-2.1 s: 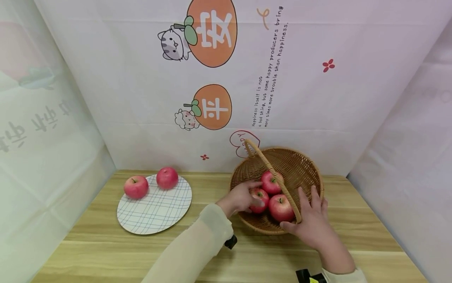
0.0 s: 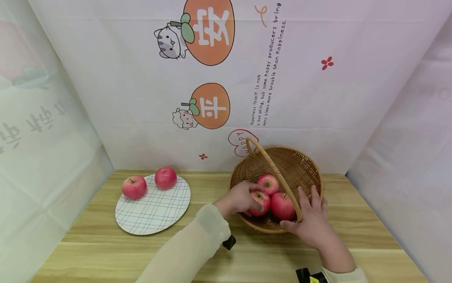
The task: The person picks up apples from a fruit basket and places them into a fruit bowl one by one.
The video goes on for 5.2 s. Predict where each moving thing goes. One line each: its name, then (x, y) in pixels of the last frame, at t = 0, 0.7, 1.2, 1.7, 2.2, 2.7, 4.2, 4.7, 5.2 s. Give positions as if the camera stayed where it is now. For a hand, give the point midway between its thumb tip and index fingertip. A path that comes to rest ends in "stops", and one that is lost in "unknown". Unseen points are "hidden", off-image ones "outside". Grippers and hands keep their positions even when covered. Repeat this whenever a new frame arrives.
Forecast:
red apple: (259, 203) (256, 199) (253, 198) (245, 203) (228, 206) (196, 204) (137, 212) (133, 210) (133, 209)
left hand: (269, 201) (266, 197) (262, 196) (254, 201) (237, 204) (206, 201) (146, 207) (142, 206) (137, 203)

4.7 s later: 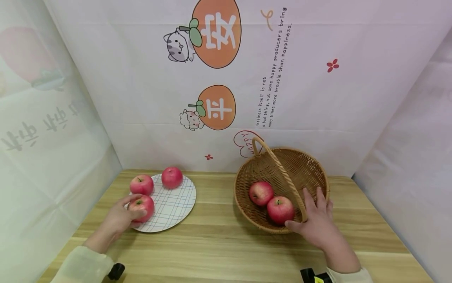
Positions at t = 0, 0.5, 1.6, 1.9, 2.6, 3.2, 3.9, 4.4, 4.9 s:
left hand: (149, 204) (145, 201) (156, 178) (190, 189) (246, 195) (272, 198) (281, 200) (287, 199) (291, 201)

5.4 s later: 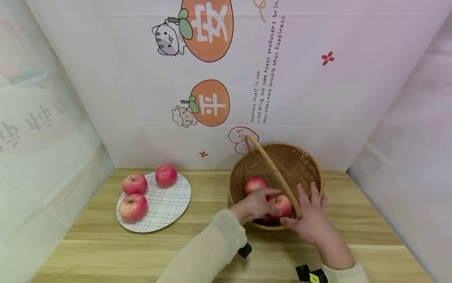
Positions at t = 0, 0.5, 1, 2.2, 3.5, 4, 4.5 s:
red apple: (279, 208) (280, 208) (279, 208) (259, 202) (191, 181) (179, 186) (177, 183)
left hand: (287, 203) (289, 204) (288, 204) (266, 196) (198, 176) (185, 179) (183, 176)

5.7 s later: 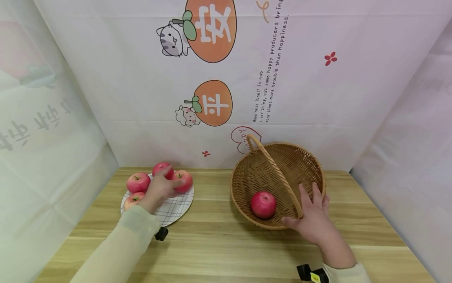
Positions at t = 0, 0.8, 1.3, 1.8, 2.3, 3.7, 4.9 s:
left hand: (183, 173) (205, 167) (239, 185) (260, 190) (270, 193) (277, 203) (273, 195)

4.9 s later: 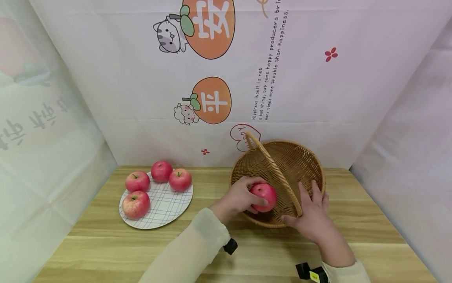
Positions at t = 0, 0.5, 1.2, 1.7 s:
red apple: (263, 197) (254, 197) (221, 207) (191, 212)
left hand: (272, 194) (262, 194) (230, 202) (200, 207)

